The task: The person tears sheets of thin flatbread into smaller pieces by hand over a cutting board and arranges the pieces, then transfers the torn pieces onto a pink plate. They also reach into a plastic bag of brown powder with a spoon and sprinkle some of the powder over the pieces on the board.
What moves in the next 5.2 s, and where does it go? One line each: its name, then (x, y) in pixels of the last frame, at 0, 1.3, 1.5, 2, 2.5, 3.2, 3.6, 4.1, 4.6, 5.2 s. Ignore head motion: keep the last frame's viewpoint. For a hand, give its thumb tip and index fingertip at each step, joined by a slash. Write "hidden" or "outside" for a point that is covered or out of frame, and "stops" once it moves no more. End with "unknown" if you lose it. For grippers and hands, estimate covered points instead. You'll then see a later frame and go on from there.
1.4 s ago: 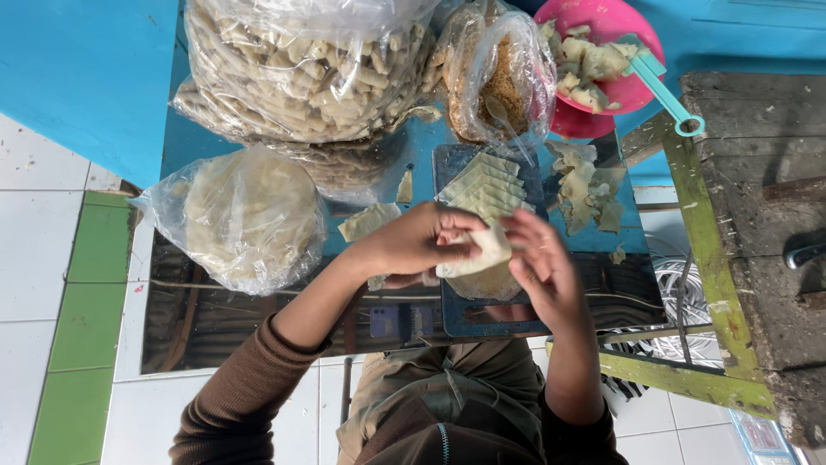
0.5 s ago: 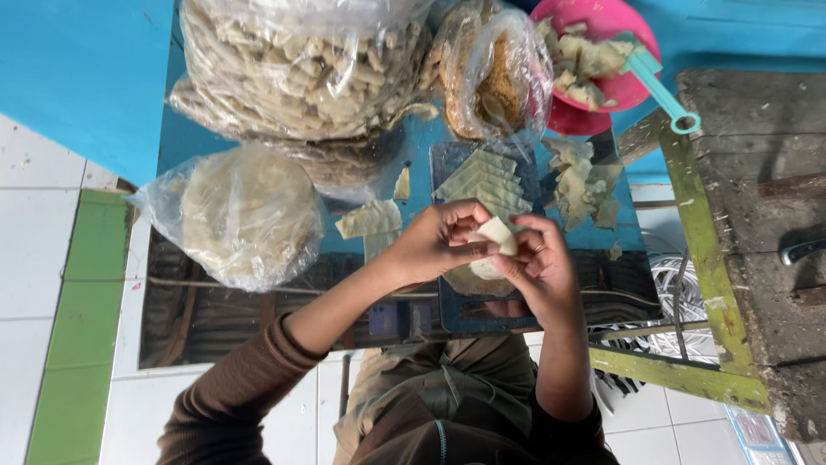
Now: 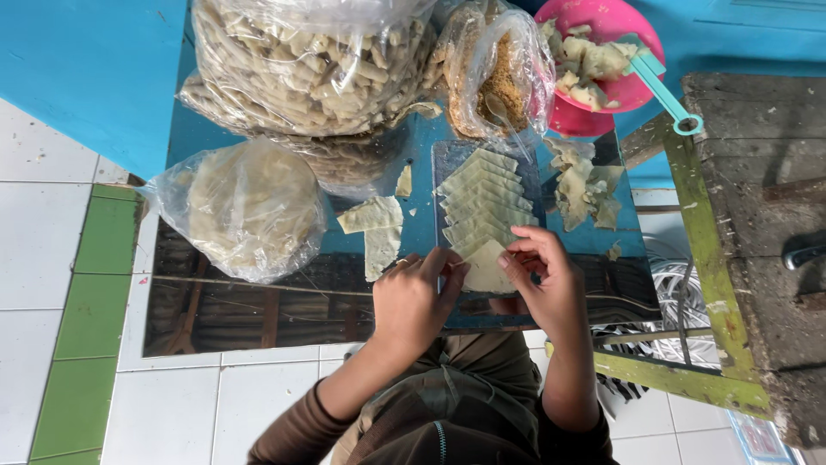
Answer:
pale flatbread piece: hidden (424, 283) (454, 297) (491, 297) (491, 316) (488, 293) stops
pale flatbread piece: (487, 269) (469, 269) hidden hidden hidden hidden hidden hidden hidden hidden
teal plastic scoop: (657, 88) (657, 88) (657, 88) (657, 88) (657, 88) (657, 88) (657, 88) (657, 88) (657, 88) (640, 81)
left hand: (466, 263)/(452, 266) (402, 269)/(403, 267) (433, 280)/(443, 281) (461, 306)/(458, 287) (476, 324)/(493, 314) (469, 294)/(456, 291) (464, 280)/(450, 284) (465, 281)/(438, 271) (469, 192)/(455, 177) (449, 198)/(443, 183)
right hand: (501, 259)/(513, 228) (503, 276)/(500, 246) (473, 311)/(458, 264) (509, 302)/(517, 282) (523, 302)/(519, 265) (505, 287)/(512, 258) (503, 278)/(509, 251) (500, 274)/(509, 244) (644, 119)/(646, 90) (628, 119)/(616, 63)

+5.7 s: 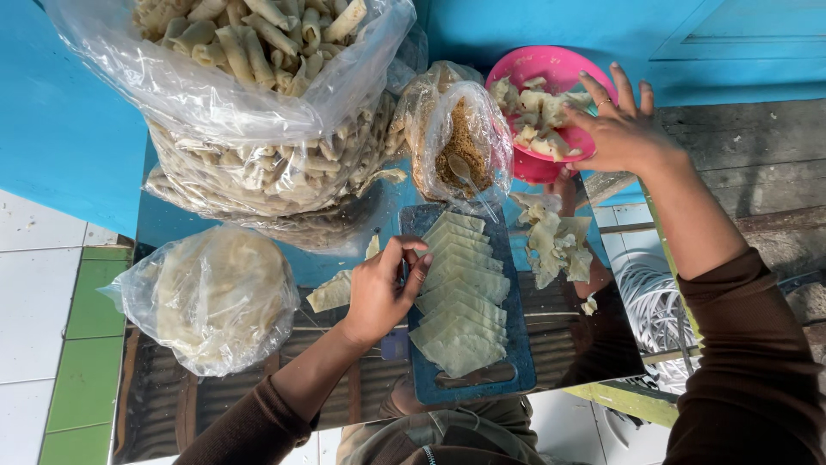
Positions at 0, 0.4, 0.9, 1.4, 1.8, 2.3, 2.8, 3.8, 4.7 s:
pink plastic bowl: (550, 103) (553, 103) (555, 105) (552, 102) (550, 100) (557, 102) (558, 106) (563, 112) (563, 116)
teal plastic scoop: hidden hidden hidden (596, 108) (600, 109) (605, 110) (609, 133) (619, 180) (616, 185)
left hand: (427, 259)/(420, 245) (428, 262)/(421, 247) (432, 264)/(426, 252) (436, 263)/(429, 251) (436, 261)/(431, 249) (440, 266)/(436, 256) (439, 269)/(433, 257) (442, 272)/(437, 258) (441, 274)/(436, 263)
right hand: (566, 177)/(563, 107) (564, 177)/(567, 139) (567, 177)/(576, 129) (583, 179)/(595, 122) (553, 163)/(565, 106) (556, 185)/(563, 142) (550, 190)/(560, 157) (555, 179)/(568, 124) (563, 195)/(582, 137)

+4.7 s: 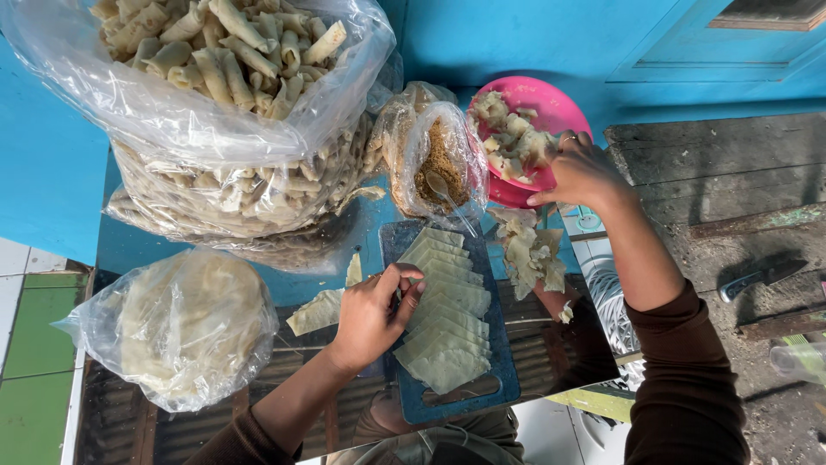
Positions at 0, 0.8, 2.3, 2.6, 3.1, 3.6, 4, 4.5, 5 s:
left hand: (421, 289)/(415, 278) (419, 290)/(415, 279) (427, 285)/(421, 271) (434, 331)/(418, 278) (444, 355)/(433, 298) (441, 352)/(429, 296) (444, 350)/(429, 294) (443, 356)/(428, 286) (437, 318)/(421, 282)
right hand: (532, 207)/(547, 153) (523, 198)/(529, 166) (514, 196)/(526, 142) (500, 285)/(474, 286) (487, 319)/(460, 324) (498, 326)/(467, 312) (508, 304)/(448, 324) (497, 276)/(438, 298) (501, 275)/(446, 274)

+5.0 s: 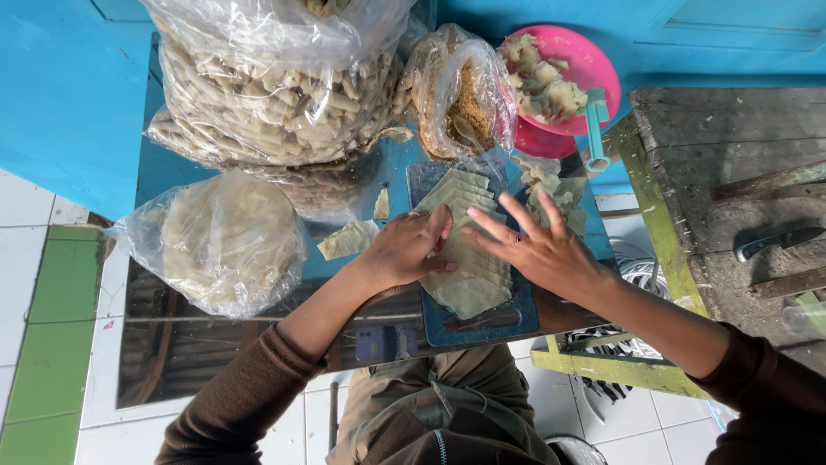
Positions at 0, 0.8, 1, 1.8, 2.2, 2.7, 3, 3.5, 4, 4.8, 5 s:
right hand: (518, 230)/(465, 227) (533, 149)/(533, 122) (537, 148)/(540, 126) (513, 249)/(463, 238) (510, 248)/(492, 243) (526, 226)/(460, 242) (525, 206)/(460, 215) (526, 173)/(503, 163) (561, 78)/(531, 48) (563, 82)/(540, 71) (547, 184)/(498, 180)

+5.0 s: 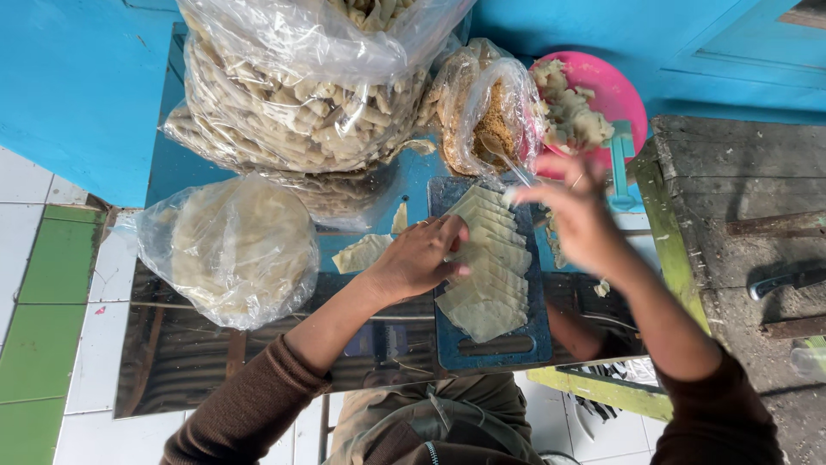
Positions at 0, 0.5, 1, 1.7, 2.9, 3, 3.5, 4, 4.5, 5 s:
left hand: (467, 274)/(459, 239) (463, 263)/(454, 233) (466, 262)/(457, 231) (459, 237)/(463, 210) (462, 243)/(463, 216) (462, 243)/(464, 215) (461, 241)/(463, 214) (459, 236)/(462, 218) (457, 234)/(459, 217) (456, 239)/(453, 224)
right hand: (564, 207)/(516, 199) (528, 255)/(506, 251) (542, 222)/(478, 241) (530, 195)/(472, 197) (575, 116)/(543, 106) (580, 124)/(545, 108) (573, 120)/(542, 115) (552, 199)/(504, 196) (518, 208)/(505, 216) (525, 196)/(466, 192)

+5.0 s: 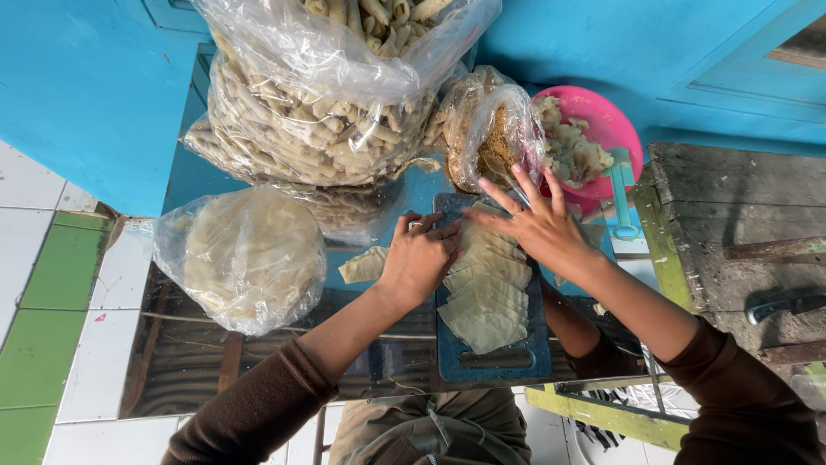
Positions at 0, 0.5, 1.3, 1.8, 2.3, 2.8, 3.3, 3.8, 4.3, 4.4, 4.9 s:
left hand: (458, 255)/(455, 241) (460, 253)/(458, 236) (461, 253)/(459, 235) (470, 289)/(457, 231) (469, 311)/(453, 230) (475, 329)/(452, 232) stops
right hand: (526, 216)/(469, 211) (534, 241)/(473, 232) (552, 267)/(508, 232) (542, 282)/(513, 251) (506, 350)/(501, 283) (490, 347)/(478, 305) (547, 315)/(495, 289) (541, 281)/(495, 257) (542, 261)/(506, 223) (547, 264)/(509, 223) (554, 219)/(550, 203)

